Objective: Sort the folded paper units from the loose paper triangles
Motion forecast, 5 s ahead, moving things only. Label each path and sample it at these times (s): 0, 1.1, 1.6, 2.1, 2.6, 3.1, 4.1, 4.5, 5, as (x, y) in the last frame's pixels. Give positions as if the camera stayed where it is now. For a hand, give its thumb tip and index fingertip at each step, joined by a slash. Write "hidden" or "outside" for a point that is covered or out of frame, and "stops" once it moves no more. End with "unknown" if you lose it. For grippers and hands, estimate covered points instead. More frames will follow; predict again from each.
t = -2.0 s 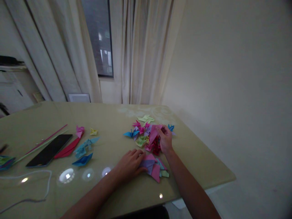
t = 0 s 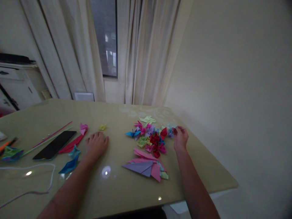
light blue paper crane: (172, 128) (163, 129) stops
small yellow origami: (102, 128) (99, 124) (107, 131) (111, 132) (142, 144) (144, 136) (146, 140) stops
pink paper crane: (83, 129) (83, 129) (83, 129) (83, 129) (83, 129) (84, 128) (143, 141) (166, 125) (179, 129)
red folded paper unit: (72, 145) (72, 145) (72, 145) (72, 145) (72, 145) (72, 145) (72, 145) (72, 145) (87, 137)
left hand: (107, 137)/(102, 135) (106, 131)/(107, 124) (107, 132)/(110, 130) (108, 134)/(112, 133) (141, 148)/(143, 147) (95, 131)/(91, 127) (136, 148)/(142, 144) (106, 134)/(108, 130) (98, 137)/(104, 133)
right hand: (176, 126)/(178, 127) (175, 127)/(176, 126) (167, 128)/(166, 127) (156, 133)/(153, 133) (141, 148)/(139, 142) (148, 137)/(147, 138) (144, 141)/(141, 140) (168, 127)/(168, 126) (179, 127)/(180, 129)

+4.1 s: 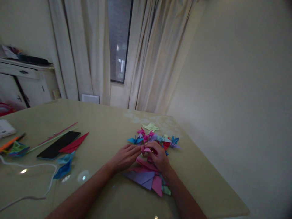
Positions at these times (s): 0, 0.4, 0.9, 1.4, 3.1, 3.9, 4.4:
pink paper crane: (146, 149) (170, 135) (182, 140) (177, 137) hidden hidden hidden
red folded paper unit: (74, 145) (74, 145) (89, 140) (102, 135) (165, 142) (150, 147) (152, 168)
dark blue paper crane: (63, 171) (63, 171) (63, 171) (63, 171) hidden (122, 143) (119, 142)
left hand: (137, 156)/(144, 153) (108, 138)/(110, 134) (100, 141)/(106, 136) (100, 139)/(104, 138) unknown
right hand: (147, 149)/(144, 148) (171, 137)/(171, 136) (182, 138)/(183, 140) (177, 137)/(177, 137) (155, 136)/(153, 139) (151, 139)/(152, 134) (140, 150)/(139, 148)

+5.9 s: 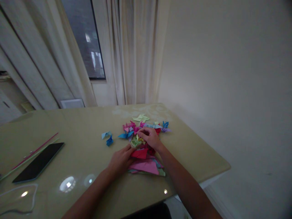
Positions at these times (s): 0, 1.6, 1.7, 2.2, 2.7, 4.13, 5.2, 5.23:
pink folded paper unit: hidden (132, 138) (133, 137) (124, 134) (119, 134) (121, 145) (137, 161) (137, 161)
red folded paper unit: (140, 153) (119, 128) (116, 126) (116, 129) (119, 128) (118, 150) (137, 154) (137, 154)
lavender folded paper unit: hidden (119, 137) (118, 135) (115, 134) (115, 141) (116, 147) hidden hidden
large pink paper triangle: (147, 166) (147, 166) (147, 166) (147, 166) (147, 166) (147, 166) (142, 158) (142, 158)
left hand: (133, 157)/(137, 152) (125, 138)/(127, 138) (124, 138)/(127, 138) (119, 136)/(123, 145) (123, 138)/(127, 141) (132, 147)/(127, 152) (134, 162)/(133, 160) (133, 163)/(132, 160)
right hand: (137, 133)/(137, 135) (130, 142)/(132, 136) (130, 142)/(134, 136) (131, 147)/(127, 141) (135, 137)/(131, 136) (144, 128)/(141, 127) stops

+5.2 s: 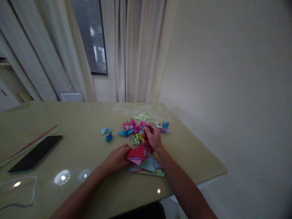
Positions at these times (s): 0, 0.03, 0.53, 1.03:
pink folded paper unit: (136, 159) (136, 159) (133, 146) (134, 151)
red folded paper unit: (136, 152) (136, 152) (130, 147) (133, 150)
large pink paper triangle: (142, 156) (142, 156) (139, 142) (142, 142)
left hand: (133, 160)/(132, 157) (132, 160)/(131, 158) (132, 150)/(132, 149) (135, 154)/(137, 147)

